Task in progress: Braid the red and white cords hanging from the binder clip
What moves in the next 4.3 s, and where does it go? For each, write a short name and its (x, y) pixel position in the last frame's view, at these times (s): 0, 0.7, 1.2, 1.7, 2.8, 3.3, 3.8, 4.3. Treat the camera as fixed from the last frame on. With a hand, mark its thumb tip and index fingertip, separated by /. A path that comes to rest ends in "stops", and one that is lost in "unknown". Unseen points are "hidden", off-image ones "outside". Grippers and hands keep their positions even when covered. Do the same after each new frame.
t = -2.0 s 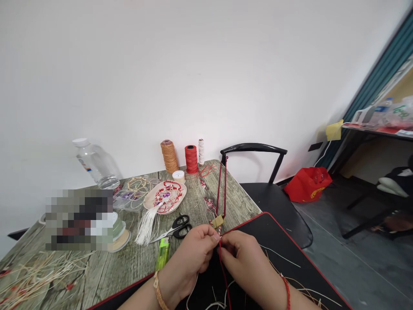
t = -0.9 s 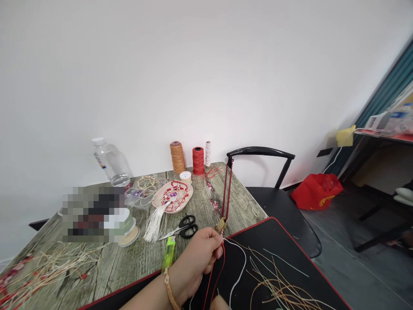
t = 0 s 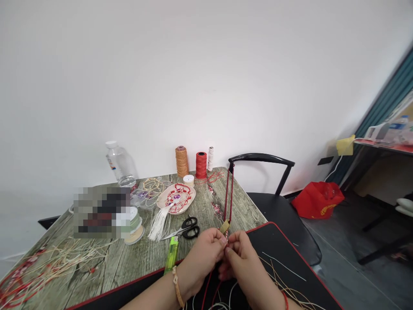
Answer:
left hand: (230, 237)/(225, 244) (226, 241)/(229, 239) (225, 243)/(229, 238) (228, 248)/(233, 238) (229, 247)/(234, 239) (226, 250)/(233, 239) (224, 256)/(231, 239) (227, 257)/(232, 239)

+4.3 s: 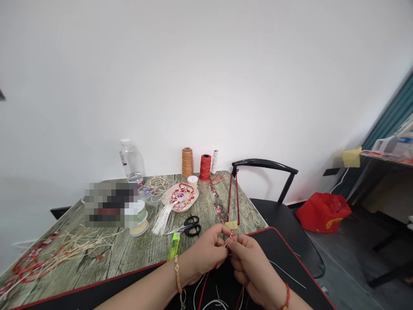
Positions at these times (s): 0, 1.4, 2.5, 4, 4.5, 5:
left hand: (228, 255)/(233, 238) (231, 257)/(238, 237) (223, 241)/(226, 243) (233, 276)/(232, 286) unknown
right hand: (226, 241)/(233, 248) (228, 236)/(238, 246) (231, 236)/(236, 239) (227, 238)/(232, 245) stops

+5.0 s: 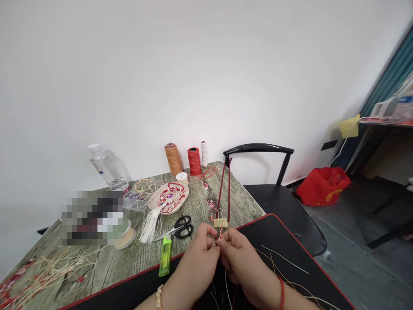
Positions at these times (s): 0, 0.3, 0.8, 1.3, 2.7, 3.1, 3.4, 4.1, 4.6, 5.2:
red and white braided cords: (219, 239) (218, 241) (217, 242) (218, 242) (214, 242) (212, 244) (212, 242) (217, 241) stops
left hand: (217, 246)/(217, 239) (211, 246)/(214, 245) (210, 247)/(214, 251) (220, 242)/(215, 248) (216, 237)/(209, 245) (213, 242)/(210, 245) (214, 238)/(209, 245) (216, 241)/(217, 247) (211, 247)/(218, 246) (213, 250)/(218, 249)
right hand: (214, 238)/(222, 246) (220, 247)/(221, 250) (222, 249)/(221, 250) (221, 247)/(220, 252) (225, 252)/(224, 259) (204, 302)/(198, 309) unknown

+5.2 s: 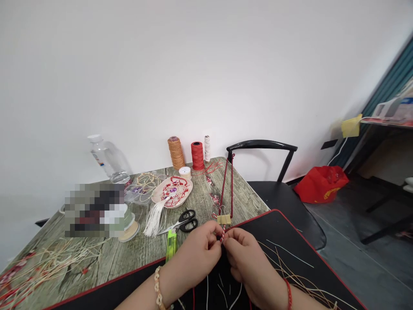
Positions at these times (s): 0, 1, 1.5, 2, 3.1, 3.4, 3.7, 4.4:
left hand: (220, 243)/(225, 242) (221, 246)/(222, 252) (217, 239)/(215, 254) (238, 294)/(237, 295) (219, 238)/(220, 237) (215, 239)/(219, 242) (219, 240)/(221, 245) (223, 235)/(217, 241)
right hand: (220, 238)/(225, 243) (221, 232)/(227, 243) (222, 233)/(229, 243) (224, 233)/(229, 241) (219, 235)/(225, 244) (224, 243)/(226, 247) (225, 244)/(227, 249) (235, 244)/(229, 259)

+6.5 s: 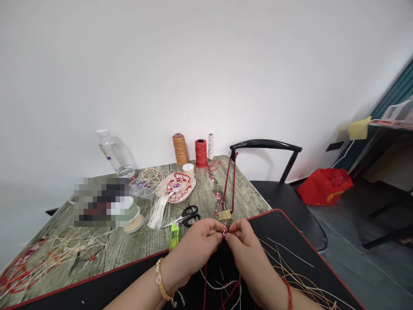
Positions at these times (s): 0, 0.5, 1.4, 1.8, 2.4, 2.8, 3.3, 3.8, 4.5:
left hand: (226, 236)/(227, 233) (223, 236)/(227, 233) (212, 235)/(220, 238) (219, 243)/(222, 248) (219, 247)/(214, 254) (220, 252)/(227, 256) (238, 289)/(239, 299) (230, 249)/(230, 234) (215, 238)/(221, 241)
right hand: (229, 235)/(231, 235) (223, 232)/(223, 241) (221, 230)/(224, 240) (223, 231)/(225, 240) (221, 230)/(227, 239) (222, 230)/(227, 240) (223, 230)/(229, 240) (222, 234)/(226, 240) (229, 245)/(222, 236)

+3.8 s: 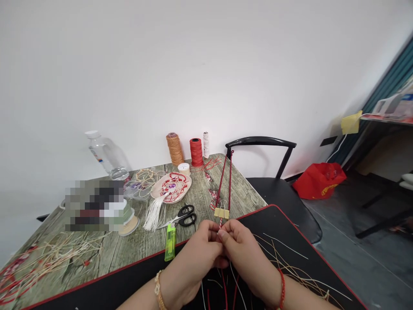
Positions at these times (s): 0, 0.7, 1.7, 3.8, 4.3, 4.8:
left hand: (225, 247)/(225, 232) (211, 236)/(217, 240) (218, 228)/(214, 236) (216, 229)/(213, 235) (221, 231)/(218, 237) (217, 235)/(223, 234)
right hand: (218, 232)/(222, 238) (225, 243)/(218, 234) (229, 240)/(225, 252) unknown

